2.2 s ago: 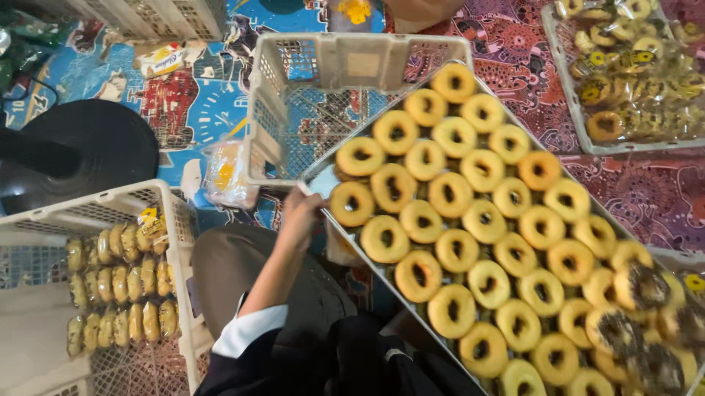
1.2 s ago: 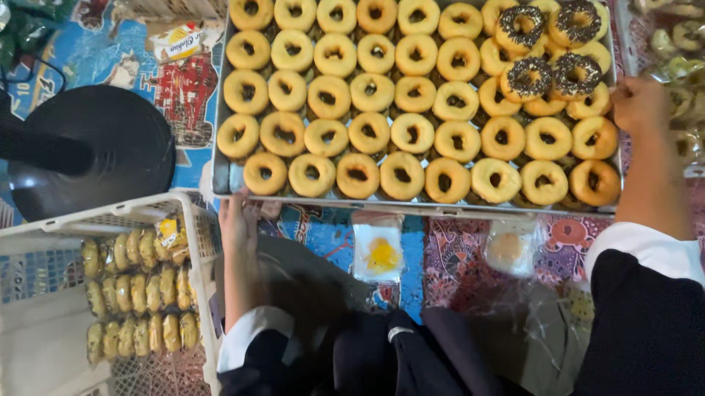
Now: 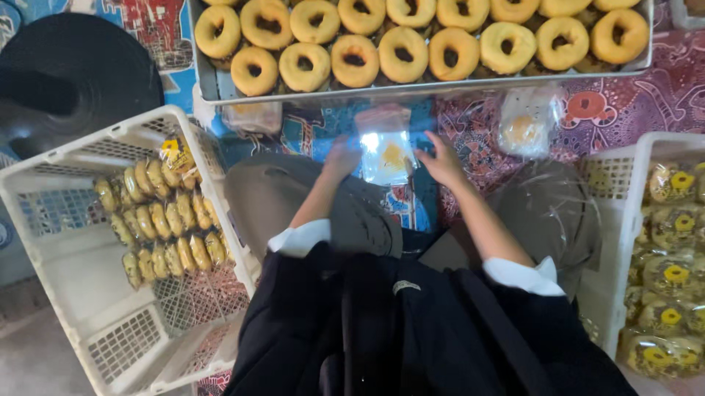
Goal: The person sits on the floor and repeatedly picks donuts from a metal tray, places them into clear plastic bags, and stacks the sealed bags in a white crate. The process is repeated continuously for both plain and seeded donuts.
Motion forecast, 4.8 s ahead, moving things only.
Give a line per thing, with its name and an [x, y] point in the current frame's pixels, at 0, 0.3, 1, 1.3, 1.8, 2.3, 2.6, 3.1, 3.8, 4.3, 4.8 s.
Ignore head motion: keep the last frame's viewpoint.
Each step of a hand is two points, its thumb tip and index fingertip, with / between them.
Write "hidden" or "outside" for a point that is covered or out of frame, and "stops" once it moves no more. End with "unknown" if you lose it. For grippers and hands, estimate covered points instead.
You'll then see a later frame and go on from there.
chocolate sprinkle donut: [508, 47] [508, 47] [508, 47] [506, 56] [449, 204] [430, 169] [442, 219] [409, 279] [399, 271] [305, 219] [437, 143]
clear bag with yellow label: [386, 152] [386, 152] [381, 148] [367, 147] [420, 148] [432, 170] [439, 215] [409, 275] [399, 270] [305, 219] [437, 143]
left hand: [365, 147]/[355, 134] [377, 160]/[356, 125] [357, 139]/[384, 141] [351, 135]/[371, 134] [400, 130]/[421, 125] [438, 167]/[436, 154] [431, 205]/[430, 186] [407, 244]/[419, 243] [401, 247]/[415, 245] [292, 232]/[287, 234] [377, 174]/[359, 143]
right hand: [414, 153]/[426, 132] [388, 167]/[410, 140] [387, 188]/[384, 150] [502, 83]/[499, 65] [477, 191]/[451, 173] [454, 199]/[475, 162] [455, 194]/[452, 185] [470, 217]/[467, 208] [393, 268]/[389, 254] [324, 213]/[324, 217] [441, 141]/[454, 120]

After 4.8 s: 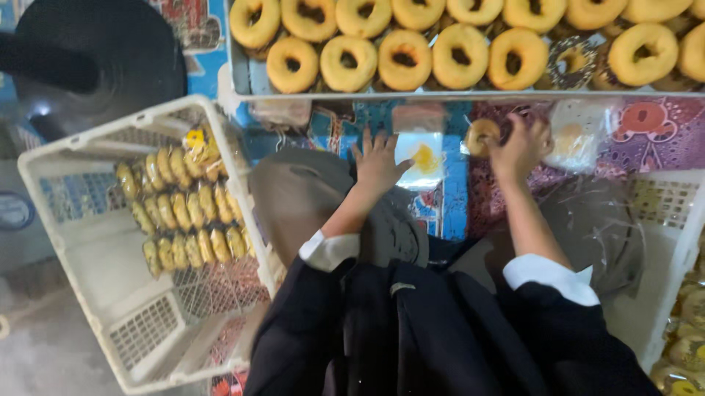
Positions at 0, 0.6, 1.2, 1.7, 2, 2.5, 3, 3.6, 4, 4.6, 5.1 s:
chocolate sprinkle donut: [460, 56] [460, 56] [492, 73] [452, 192] [465, 195] [483, 313] [448, 307] [356, 227] [496, 136] [505, 144] [505, 144]
chocolate sprinkle donut: [518, 59] [518, 59] [518, 59] [518, 59] [518, 59] [518, 59] [518, 59] [518, 59] [518, 59] [518, 59] [547, 81]
clear bag with yellow label: [419, 154] [419, 147] [386, 139] [439, 173] [467, 200] [485, 315] [449, 301] [356, 227] [496, 136] [505, 144] [505, 144]
clear bag with yellow label: hidden hidden hidden hidden hidden [427, 155] [427, 155] [427, 155] [427, 155] [415, 147] [410, 134]
left hand: [412, 167]/[396, 131] [412, 130]/[369, 101] [370, 129]/[394, 122] [448, 176]/[450, 158] [458, 188]/[450, 169] [481, 279]/[489, 272] [435, 253]/[454, 246] [344, 244]/[341, 233] [415, 167]/[401, 122] [391, 132]/[409, 132] [387, 134]/[418, 122]
right hand: [488, 136]/[509, 116] [413, 136]/[411, 130] [494, 104]/[501, 86] [486, 208]/[474, 183] [479, 231]/[518, 200] [531, 264]/[533, 254] [454, 264]/[446, 263] [376, 226]/[378, 213] [487, 123]/[487, 119] [414, 189]/[410, 159] [553, 114]/[548, 107]

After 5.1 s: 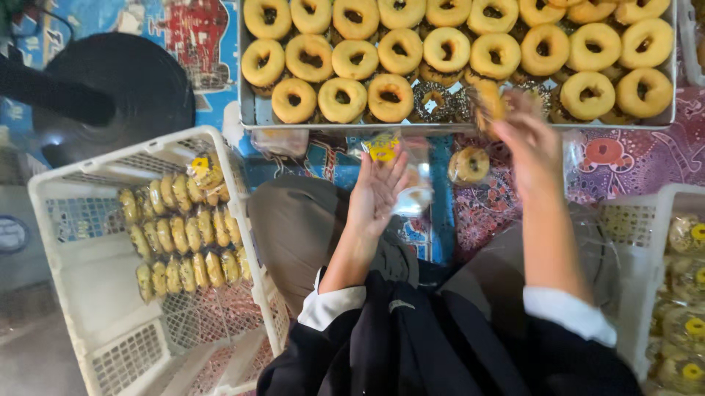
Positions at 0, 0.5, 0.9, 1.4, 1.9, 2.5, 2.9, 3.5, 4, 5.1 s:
chocolate sprinkle donut: hidden hidden hidden hidden hidden hidden [471, 166] [214, 277] [246, 306] [255, 295]
chocolate sprinkle donut: [470, 165] [470, 165] [470, 165] [470, 165] [470, 165] [470, 165] [473, 164] [228, 279] [235, 310] [246, 301]
chocolate sprinkle donut: [488, 107] [433, 207] [433, 201] [450, 251] [382, 246] [324, 241] [472, 163] [243, 278] [222, 313] [234, 306]
clear bag with yellow label: hidden hidden hidden hidden hidden hidden [471, 166] [214, 277] [246, 306] [255, 295]
clear bag with yellow label: [470, 165] [470, 165] [470, 165] [470, 165] [470, 165] [470, 165] [473, 164] [228, 279] [235, 310] [246, 301]
clear bag with yellow label: [382, 157] [425, 181] [422, 189] [448, 247] [429, 313] [324, 242] [471, 163] [243, 278] [222, 313] [234, 306]
left hand: [361, 157]/[388, 146] [420, 183]/[427, 156] [427, 192]/[435, 184] [434, 223]/[447, 219] [449, 307]/[457, 306] [317, 261]/[308, 253] [461, 176]/[450, 164] [260, 294]/[182, 273] [260, 308]/[205, 312] [382, 169]/[341, 134]
right hand: [494, 130]/[491, 126] [468, 212]/[445, 199] [443, 226]/[484, 172] [486, 228]/[476, 213] [446, 313]/[440, 293] [346, 238]/[346, 241] [478, 165]/[481, 162] [435, 221]/[425, 192] [445, 207]/[437, 193] [384, 169]/[387, 166]

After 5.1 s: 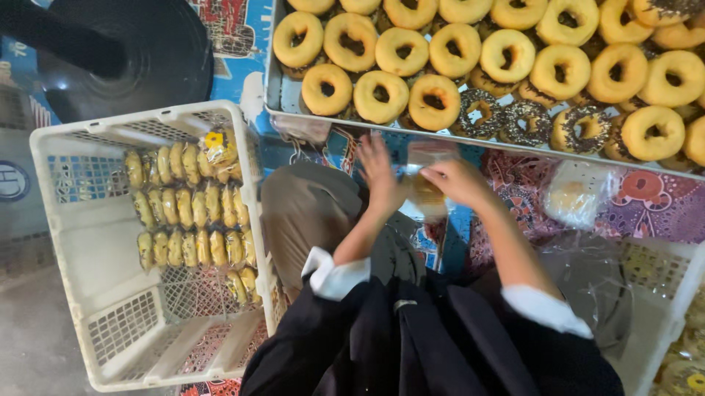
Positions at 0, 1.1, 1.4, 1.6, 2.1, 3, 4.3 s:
chocolate sprinkle donut: [381, 96] [439, 225] [454, 213] [479, 260] [489, 319] [386, 237] [490, 185]
clear bag with yellow label: [421, 187] [432, 195] [454, 214] [476, 256] [487, 313] [386, 237] [490, 185]
clear bag with yellow label: hidden hidden hidden [445, 203] [445, 203] [445, 203] [436, 180]
left hand: [412, 178]/[375, 135] [439, 202]/[436, 168] [457, 217]/[454, 201] [477, 265]/[478, 239] [490, 299]/[510, 297] [361, 258]/[362, 257] [407, 171]/[391, 157]
right hand: [415, 181]/[417, 177] [467, 241]/[446, 214] [474, 267]/[495, 246] [506, 252]/[506, 244] [527, 341]/[525, 321] [418, 247]/[415, 242] [432, 216]/[436, 185]

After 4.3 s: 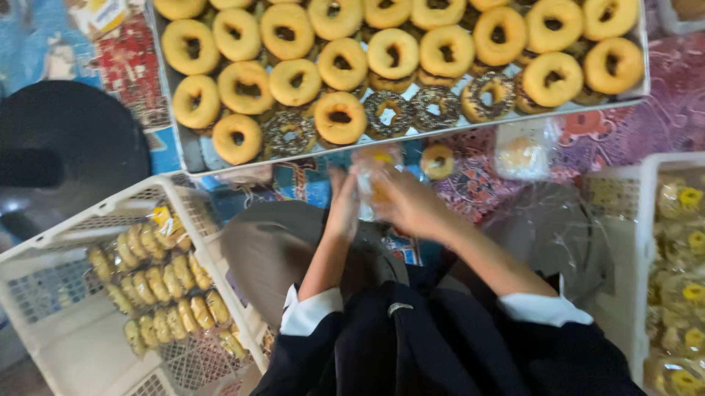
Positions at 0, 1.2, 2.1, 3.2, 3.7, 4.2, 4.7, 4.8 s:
chocolate sprinkle donut: [552, 79] [433, 222] hidden [437, 166] [450, 165] stops
chocolate sprinkle donut: [339, 118] [339, 118] [339, 118] [339, 118] [339, 118] [339, 118] [390, 203] [395, 244]
clear bag with yellow label: [374, 178] [428, 209] hidden [437, 166] [450, 165] stops
clear bag with yellow label: hidden hidden [384, 194] [384, 194] [391, 198] [329, 220] [306, 205] [331, 207]
left hand: [353, 177]/[339, 167] [430, 212]/[415, 183] [454, 334]/[459, 331] [370, 236]/[355, 210] [387, 207]/[367, 159] [316, 198]/[344, 189] [297, 195]/[327, 176] [317, 192]/[337, 177]
right hand: [385, 212]/[379, 183] [454, 236]/[454, 194] [515, 234]/[492, 212] [442, 168]/[455, 158] [377, 177]/[375, 172] [356, 262]/[349, 254] [418, 196]/[399, 183] [420, 225]/[393, 215]

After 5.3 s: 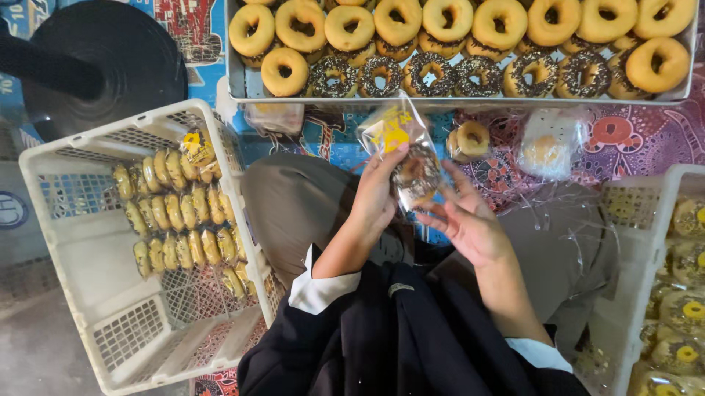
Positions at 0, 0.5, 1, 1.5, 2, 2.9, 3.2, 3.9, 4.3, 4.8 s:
chocolate sprinkle donut: hidden hidden hidden hidden hidden hidden [447, 155] [243, 280] stops
chocolate sprinkle donut: hidden hidden hidden hidden hidden [480, 146] [449, 154] [209, 296] [212, 280] [212, 280]
chocolate sprinkle donut: [470, 140] [470, 140] [470, 140] [470, 140] [470, 140] [483, 142] [460, 156] [195, 297] [202, 281] [202, 281]
chocolate sprinkle donut: [416, 176] [441, 207] [428, 267] [400, 245] [374, 225] [487, 138] [470, 158] [179, 300] [189, 284] [189, 284]
clear bag with yellow label: hidden hidden hidden hidden hidden [480, 146] [449, 154] [209, 296] [212, 280] [212, 280]
clear bag with yellow label: [470, 140] [470, 140] [470, 140] [470, 140] [470, 140] [483, 142] [460, 156] [195, 297] [202, 281] [202, 281]
clear bag with yellow label: [401, 151] [440, 204] [430, 263] [447, 296] [375, 225] [488, 138] [471, 158] [179, 300] [189, 284] [189, 284]
left hand: [406, 152]/[416, 149] [419, 186]/[429, 178] [431, 230]/[441, 230] [443, 277]/[455, 271] [344, 209]/[346, 196] [481, 151]/[455, 137] [476, 167]/[432, 147] [215, 291]/[157, 296] [279, 232]/[262, 211] [404, 173]/[393, 122]
right hand: [451, 196]/[440, 162] [466, 178]/[461, 169] [514, 200]/[511, 193] [477, 255]/[460, 195] [377, 186]/[363, 195] [495, 144]/[497, 144] [479, 172]/[482, 153] [459, 178]/[452, 169] [483, 180]/[485, 166] [400, 148]/[401, 139]

